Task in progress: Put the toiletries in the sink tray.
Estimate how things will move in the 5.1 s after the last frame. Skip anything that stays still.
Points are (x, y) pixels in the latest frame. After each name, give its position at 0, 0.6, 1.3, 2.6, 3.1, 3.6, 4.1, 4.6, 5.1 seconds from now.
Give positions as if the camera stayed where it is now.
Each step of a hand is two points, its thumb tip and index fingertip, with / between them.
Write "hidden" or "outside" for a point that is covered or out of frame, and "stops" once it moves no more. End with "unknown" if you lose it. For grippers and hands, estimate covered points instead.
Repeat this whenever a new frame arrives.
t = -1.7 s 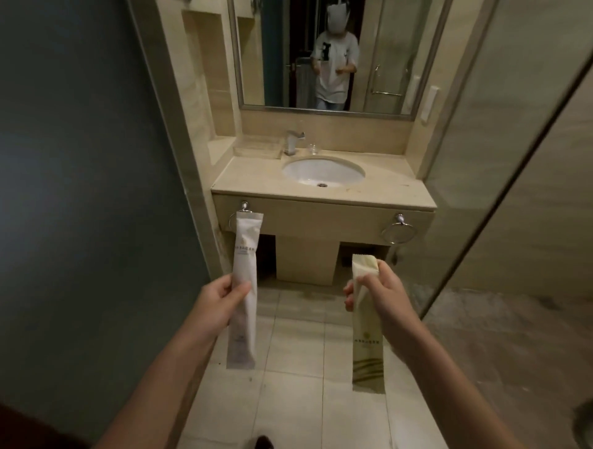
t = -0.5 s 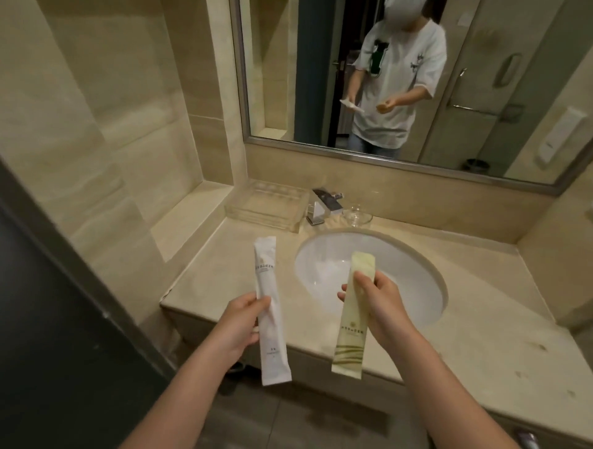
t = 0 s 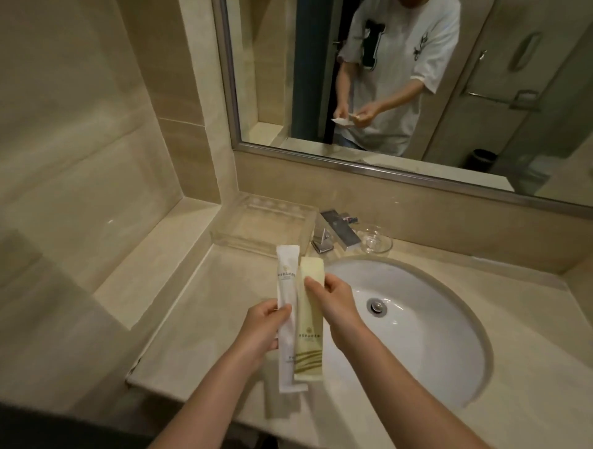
long white toothbrush packet: (289, 318) (287, 278) (308, 257) (263, 280) (246, 267) (242, 269) (245, 286) stops
long pale green comb packet: (310, 319) (296, 273) (317, 253) (271, 270) (293, 271) (286, 264) (290, 279) (278, 263) (248, 256)
clear acrylic tray drawer: (263, 231) (263, 231) (264, 233) (249, 274) stops
left hand: (289, 305)/(298, 303) (295, 274)/(298, 270) (260, 246)/(265, 247) (261, 261)/(261, 260) (230, 253)/(234, 253) (223, 258)/(205, 246) (231, 275)/(216, 266) (252, 255)/(251, 241) (232, 245)/(229, 243)
right hand: (306, 279)/(301, 280) (293, 258)/(292, 255) (316, 244)/(313, 241) (262, 260)/(255, 260) (281, 270)/(277, 276) (276, 278)/(284, 281) (271, 284)/(276, 286) (258, 268)/(263, 275) (258, 276)/(261, 273)

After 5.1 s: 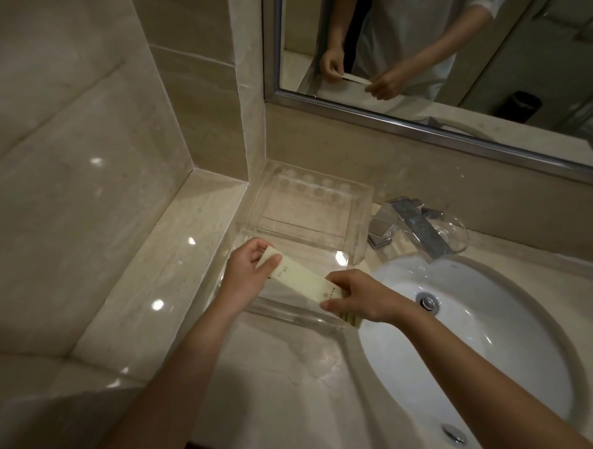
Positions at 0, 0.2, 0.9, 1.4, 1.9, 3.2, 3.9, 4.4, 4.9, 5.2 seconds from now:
long pale green comb packet: (310, 284) (296, 272) (301, 274) (308, 283) (366, 361) hidden hidden hidden hidden hidden
left hand: (279, 256)/(276, 255) (263, 251)/(255, 246) (280, 267)/(273, 257) (286, 299)/(283, 288) outside unknown
right hand: (319, 304)/(320, 297) (323, 292)/(318, 262) (323, 277)/(317, 266) (337, 287)/(328, 276) outside/(346, 428) unknown

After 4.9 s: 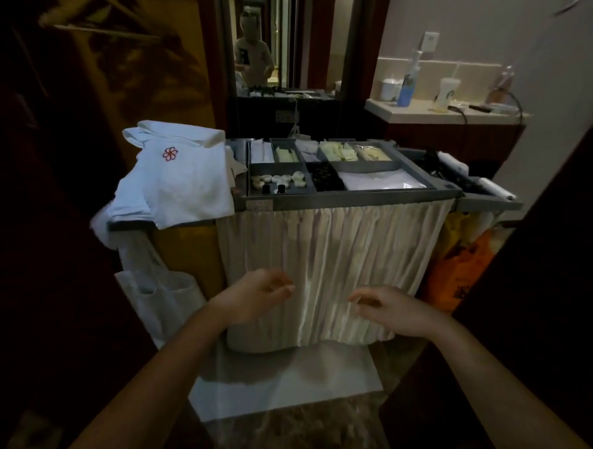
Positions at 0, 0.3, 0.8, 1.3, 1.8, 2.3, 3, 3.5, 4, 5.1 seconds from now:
frosted razor kit packet: hidden hidden (310, 157) (310, 157) (310, 157) (310, 152) (284, 148) (282, 151) (283, 149) (242, 166)
vanity kit packet with red nail file: hidden hidden (307, 146) (307, 146) (307, 146) (307, 146) (304, 146) (304, 153) (304, 141) (252, 163)
left hand: (292, 286)/(299, 285) (287, 232)/(292, 230) (301, 162)/(304, 162) (301, 144)/(302, 148) (299, 155)/(296, 153) (297, 151)/(299, 149) (283, 150)/(283, 154) (283, 152)/(281, 156) (283, 151)/(282, 154) (243, 169)/(242, 173)
right hand: (351, 304)/(342, 296) (331, 248)/(324, 244) (330, 168)/(324, 168) (326, 146)/(327, 152) (308, 158)/(311, 157) (310, 148)/(314, 148) (304, 141)/(304, 142) (305, 150)/(307, 141) (305, 137)/(310, 140) (257, 158)/(255, 151)

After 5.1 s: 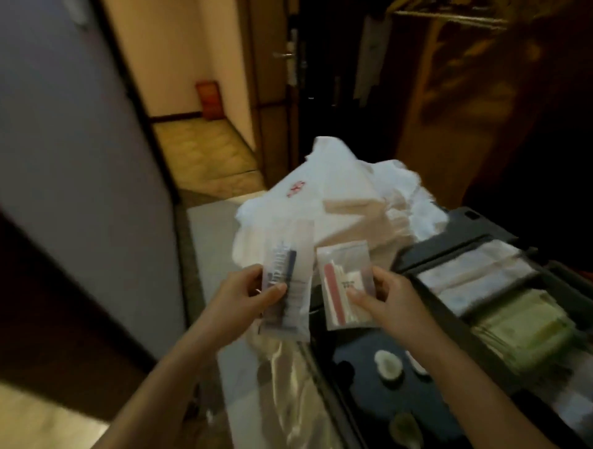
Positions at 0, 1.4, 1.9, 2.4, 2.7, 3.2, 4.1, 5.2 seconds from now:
frosted razor kit packet: (286, 280) outside hidden hidden hidden hidden hidden hidden
vanity kit packet with red nail file: (347, 285) outside outside hidden hidden hidden hidden hidden
left hand: (281, 285)/(279, 288) outside unknown
right hand: (346, 289)/(344, 277) outside outside unknown

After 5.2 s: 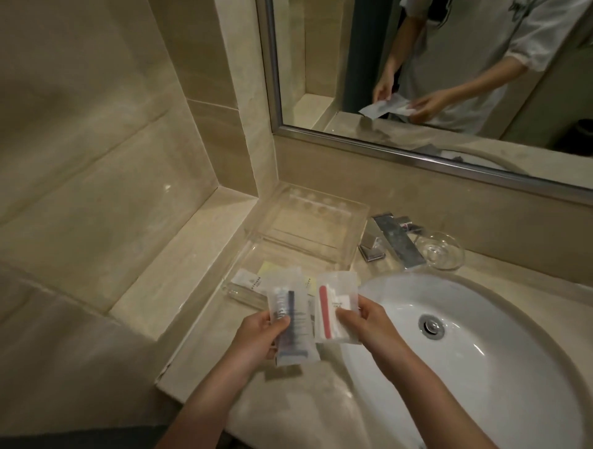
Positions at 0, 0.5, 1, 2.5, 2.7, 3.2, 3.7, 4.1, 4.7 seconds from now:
frosted razor kit packet: (291, 317) (256, 271) (257, 270) (259, 264) (256, 262) (257, 257) stops
vanity kit packet with red nail file: (337, 306) (299, 287) (297, 281) hidden hidden (295, 281) (291, 278) (283, 267) (280, 263)
left hand: (288, 316)/(293, 316) (258, 272)/(257, 277) (254, 269)/(252, 276) (255, 270)/(253, 255) (253, 266)/(254, 253) (258, 267)/(258, 248) (266, 275)/(268, 253) (268, 272)/(266, 249) (266, 267)/(269, 261)
right hand: (339, 311)/(329, 304) (301, 290)/(296, 289) (301, 283)/(316, 266) (266, 270)/(271, 262) (263, 269)/(266, 267) (298, 276)/(310, 264) (297, 281)/(304, 259) (291, 271)/(296, 251) (304, 274)/(303, 267)

